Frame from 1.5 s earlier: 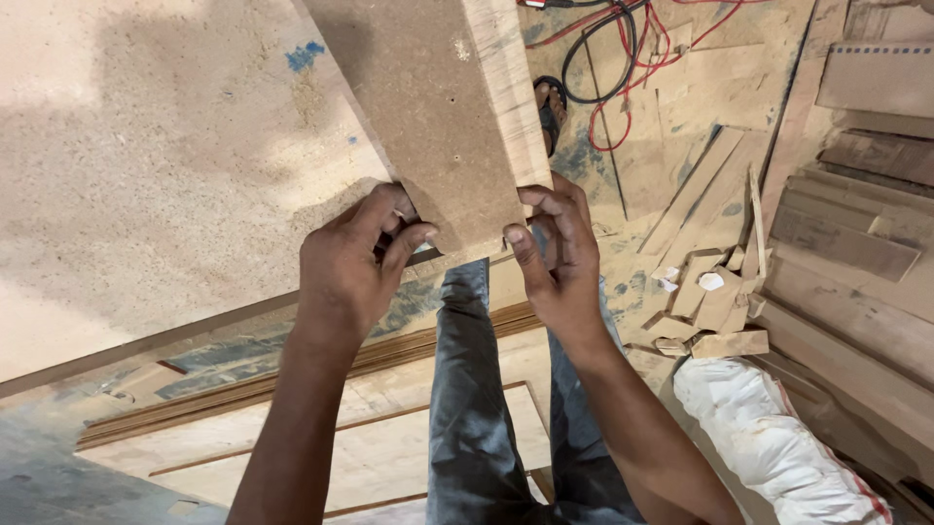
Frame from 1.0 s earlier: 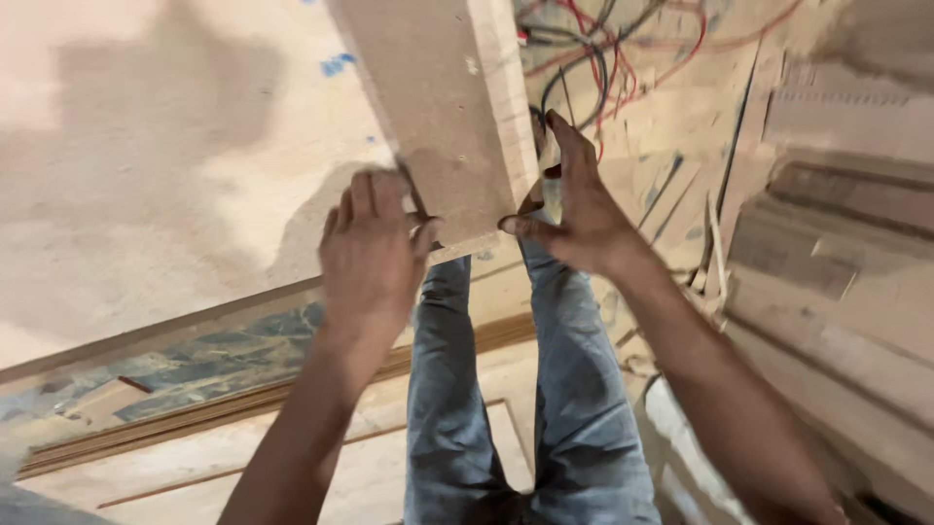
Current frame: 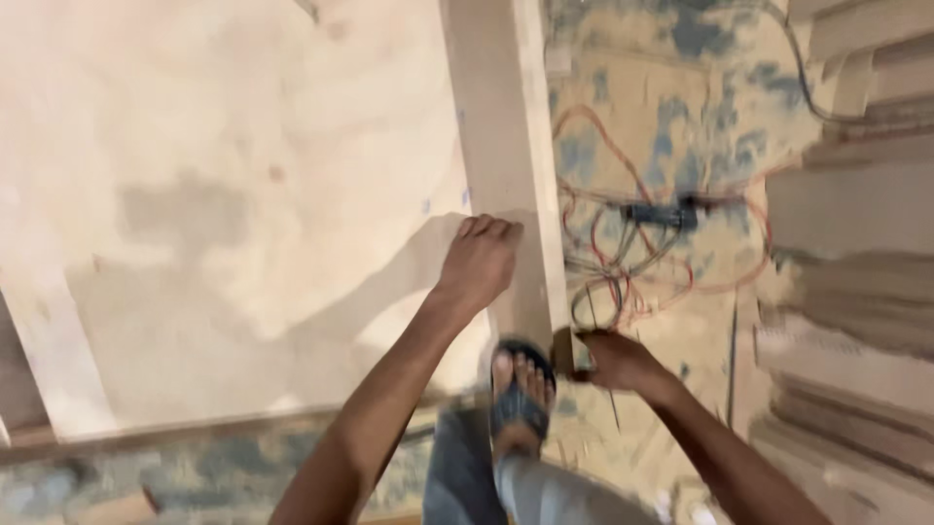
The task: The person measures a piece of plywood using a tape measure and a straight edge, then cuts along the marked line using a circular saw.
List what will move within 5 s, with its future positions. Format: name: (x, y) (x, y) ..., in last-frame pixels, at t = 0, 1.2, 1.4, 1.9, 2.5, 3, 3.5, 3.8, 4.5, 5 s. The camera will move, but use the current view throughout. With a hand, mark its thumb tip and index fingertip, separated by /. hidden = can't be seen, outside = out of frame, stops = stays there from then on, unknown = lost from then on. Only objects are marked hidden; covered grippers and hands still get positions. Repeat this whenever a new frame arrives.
long brown MDF straight-edge strip: (493, 124) (476, 6) (477, 7) (478, 8) outside (480, 10) outside outside outside (472, 26)
left hand: (502, 248)/(516, 227) (468, 103)/(451, 63) (467, 103)/(451, 62) (467, 102)/(450, 58) (468, 98)/(451, 60) (469, 94)/(447, 47) outside outside outside outside
right hand: (571, 379)/(577, 334) (503, 93)/(520, 47) (503, 92)/(520, 45) (504, 87)/(521, 42) (506, 86)/(526, 38) (505, 89)/(523, 43) outside outside outside outside

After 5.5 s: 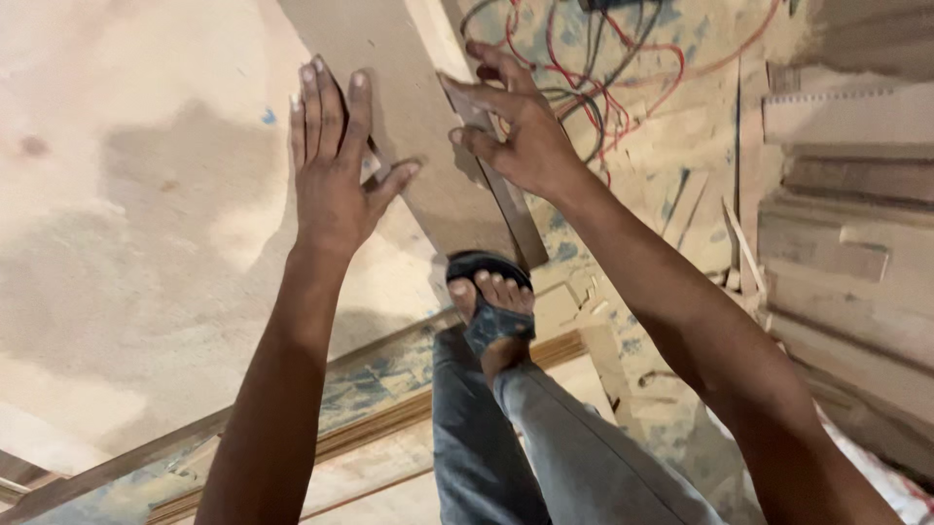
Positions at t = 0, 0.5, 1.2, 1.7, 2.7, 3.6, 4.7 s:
long brown MDF straight-edge strip: (394, 95) (385, 102) (394, 69) (397, 114) (398, 126) (399, 128) outside
left hand: (417, 170)/(359, 76) (440, 225)/(363, 105) (427, 196)/(393, 119) (436, 245)/(372, 117) (436, 245)/(367, 119) (433, 246)/(366, 119) (416, 172)/(380, 111)
right hand: (459, 135)/(444, 89) (589, 217)/(578, 208) (328, 139)/(288, 104) (540, 236)/(505, 213) (535, 233)/(501, 208) (535, 230)/(499, 209) (651, 192)/(668, 138)

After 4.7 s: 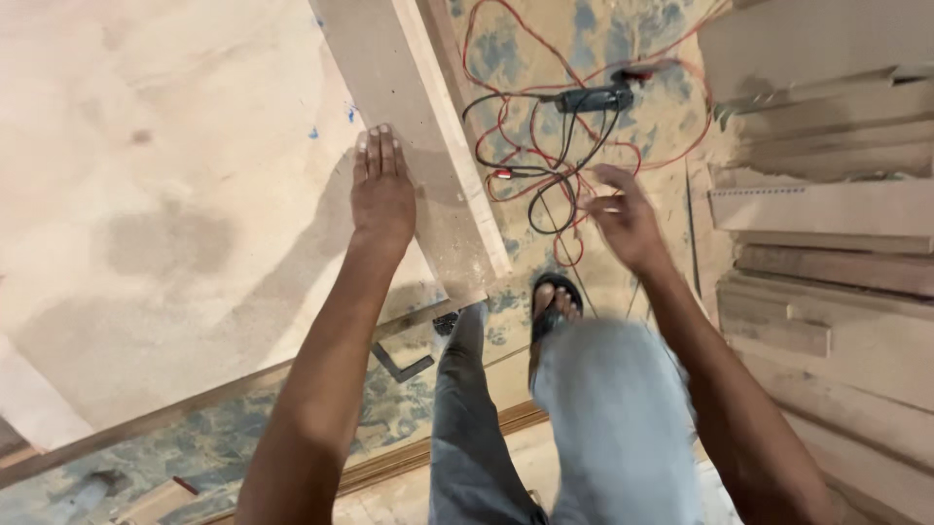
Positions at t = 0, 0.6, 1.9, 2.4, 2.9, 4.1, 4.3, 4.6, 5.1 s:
green circular saw: hidden hidden outside outside outside outside outside outside (849, 162)
left hand: (414, 186)/(392, 138) (412, 177)/(383, 137) outside outside unknown
right hand: (587, 204)/(598, 166) (780, 203)/(770, 191) outside outside outside outside outside outside (799, 132)/(818, 94)

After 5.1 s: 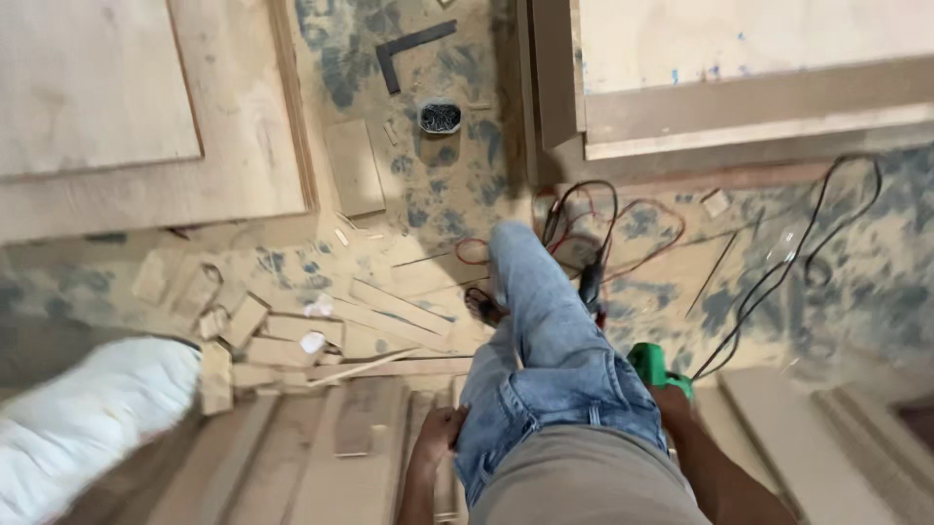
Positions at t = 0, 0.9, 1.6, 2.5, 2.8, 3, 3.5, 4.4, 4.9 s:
green circular saw: (654, 372) (499, 286) (505, 242) (584, 213) (591, 206) (598, 197) (611, 188) (621, 186) (634, 184)
left hand: (468, 397)/(463, 426) (289, 92)/(271, 83) outside (621, 136)/(697, 121) (622, 136)/(692, 121) (620, 137)/(687, 123) (615, 133)/(692, 124) stops
right hand: (630, 371)/(645, 385) (478, 320)/(482, 324) (489, 256)/(484, 265) (551, 211)/(546, 220) (562, 201)/(552, 213) (564, 193)/(555, 206) (567, 189)/(565, 200) (574, 184)/(570, 195) (587, 183)/(582, 193)

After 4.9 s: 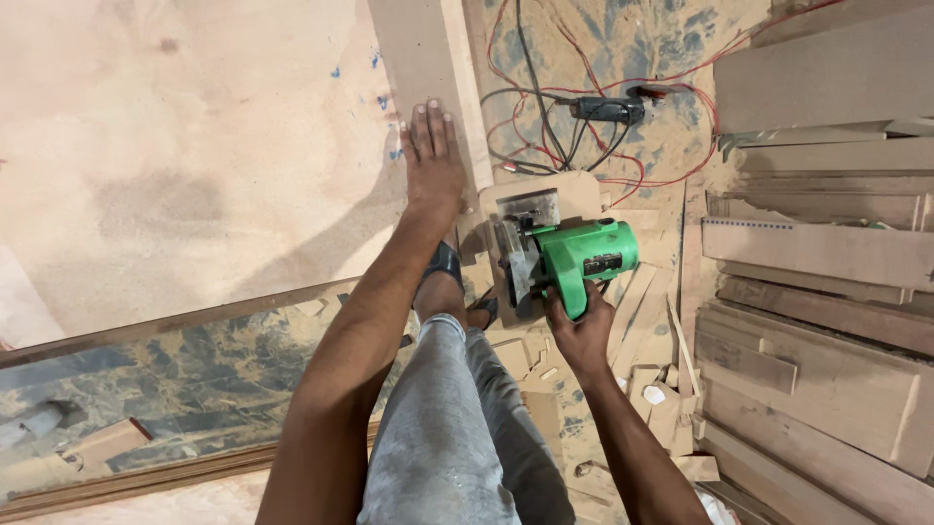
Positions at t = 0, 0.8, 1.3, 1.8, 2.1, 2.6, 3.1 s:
green circular saw: (562, 252) (557, 211) (554, 185) (554, 162) (552, 144) (551, 126) (550, 118)
left hand: (458, 201)/(442, 113) (443, 169)/(443, 115) (443, 174)/(444, 115) (459, 200)/(444, 113) (454, 184)/(444, 110) (456, 199)/(444, 112) (453, 193)/(443, 113)
right hand: (552, 289)/(559, 285) (546, 243)/(556, 243) (544, 214)/(551, 215) (540, 185)/(548, 192) (537, 168)/(545, 171) (535, 151)/(544, 151) (532, 144)/(539, 144)

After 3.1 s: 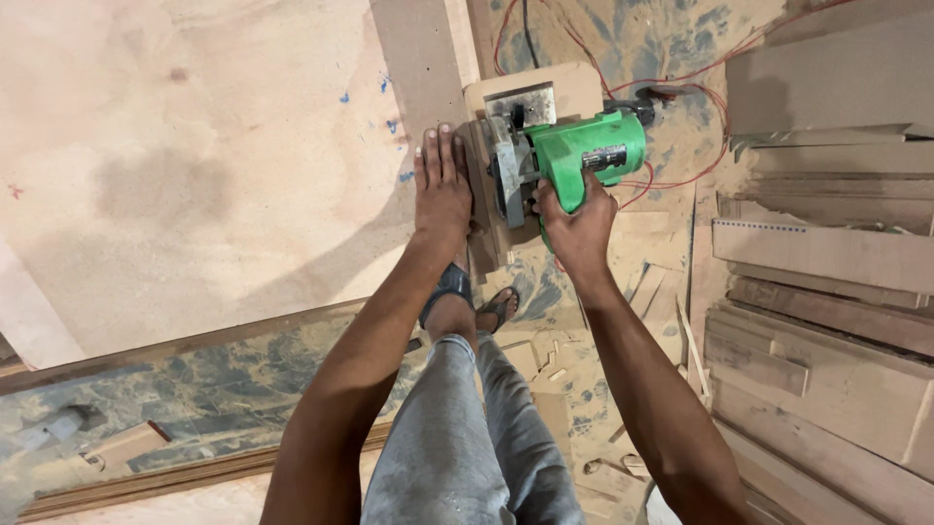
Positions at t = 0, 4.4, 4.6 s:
left hand: (464, 217)/(453, 141) outside outside

